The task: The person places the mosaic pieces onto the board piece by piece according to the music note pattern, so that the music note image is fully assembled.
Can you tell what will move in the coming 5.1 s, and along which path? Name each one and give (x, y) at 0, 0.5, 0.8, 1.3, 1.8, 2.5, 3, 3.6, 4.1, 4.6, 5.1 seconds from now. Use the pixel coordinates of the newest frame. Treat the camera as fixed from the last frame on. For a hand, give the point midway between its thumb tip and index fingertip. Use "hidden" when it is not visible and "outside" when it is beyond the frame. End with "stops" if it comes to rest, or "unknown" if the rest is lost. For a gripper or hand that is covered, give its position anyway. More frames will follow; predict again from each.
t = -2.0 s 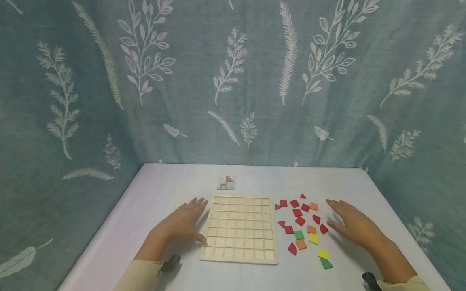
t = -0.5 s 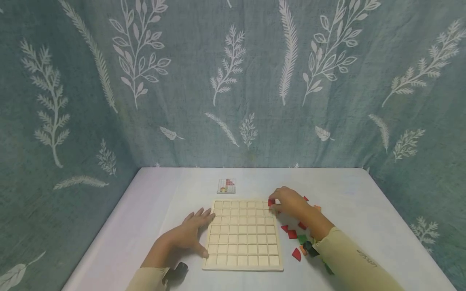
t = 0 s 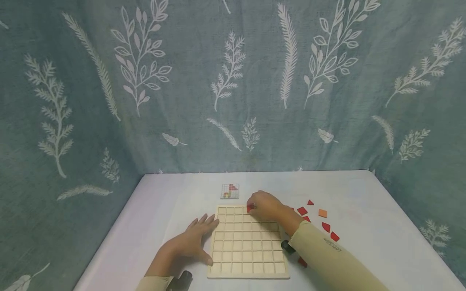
red triangle tile: (310, 203) (310, 203) (310, 203) (310, 201) (310, 200) (307, 198) (288, 199) (259, 205) (254, 208) stops
right hand: (243, 211) (239, 212) (241, 209) (289, 198) (302, 204) (299, 200) (279, 199) (251, 206) (247, 210) (246, 210) (264, 201)

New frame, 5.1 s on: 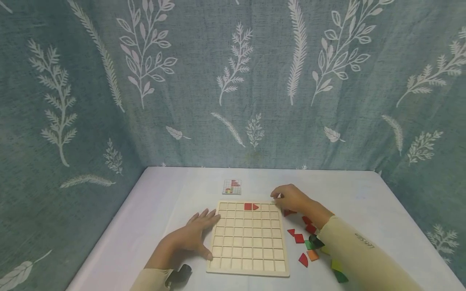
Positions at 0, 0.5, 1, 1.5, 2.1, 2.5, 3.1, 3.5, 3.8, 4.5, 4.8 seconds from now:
red square tile: hidden (293, 209) (286, 206) (259, 212) (248, 214) stops
right hand: (266, 198) (285, 209) (278, 206) (252, 211) (241, 215) (240, 218) (243, 216) (243, 217) (244, 217) (277, 209) (291, 212)

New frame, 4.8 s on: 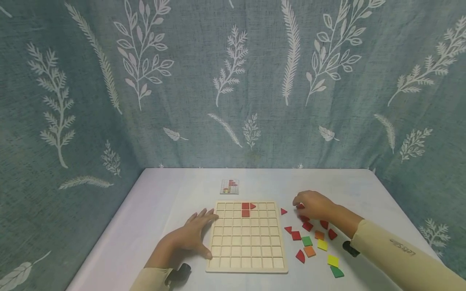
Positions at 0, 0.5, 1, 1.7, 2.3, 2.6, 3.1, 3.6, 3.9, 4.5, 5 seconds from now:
red square tile: (304, 218) (304, 217) (298, 213) (259, 212) (254, 213) stops
red triangle tile: (283, 212) (283, 212) (283, 212) (283, 212) (283, 212) (283, 212) (283, 212) (283, 210) (282, 207) (264, 211) (261, 213)
right hand: (287, 210) (295, 217) (291, 215) (253, 213) (246, 217) (254, 210) (276, 210) (276, 212) (273, 210) (257, 214) (253, 209)

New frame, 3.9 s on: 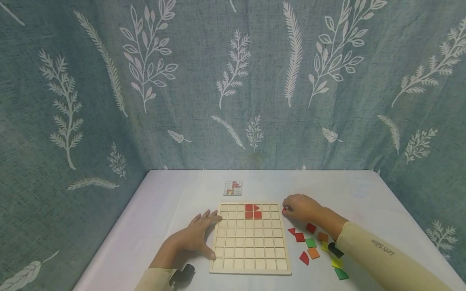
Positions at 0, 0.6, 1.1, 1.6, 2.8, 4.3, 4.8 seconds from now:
red triangle tile: (285, 209) (267, 212) stops
red square tile: (311, 228) hidden hidden hidden (310, 226) (249, 221) (249, 222)
right hand: (276, 212) (260, 215) (257, 211) (264, 206) (301, 227) (241, 224) (246, 224)

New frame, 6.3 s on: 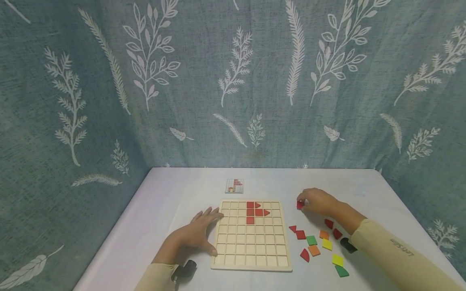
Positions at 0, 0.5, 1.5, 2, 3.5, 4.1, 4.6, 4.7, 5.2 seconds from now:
red square tile: (300, 205) (278, 211) (258, 220) stops
red square tile: (301, 234) (301, 234) hidden hidden (303, 234) (283, 223) (269, 219) stops
right hand: (292, 207) (270, 212) (252, 222) (253, 223) (295, 237) (275, 223) (263, 220) stops

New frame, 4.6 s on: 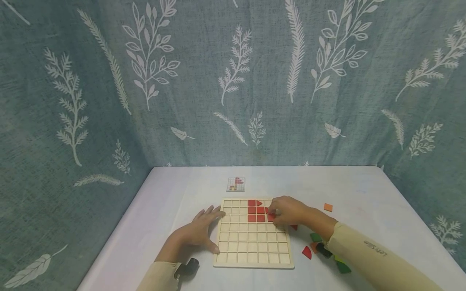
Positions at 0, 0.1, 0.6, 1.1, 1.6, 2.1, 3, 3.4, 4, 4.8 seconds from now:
red triangle tile: (295, 227) (295, 227) (295, 227) (295, 227) (295, 225) (295, 224) (278, 217) stops
right hand: (265, 218) (263, 218) (262, 220) (269, 216) (286, 227) (287, 227) (270, 219) stops

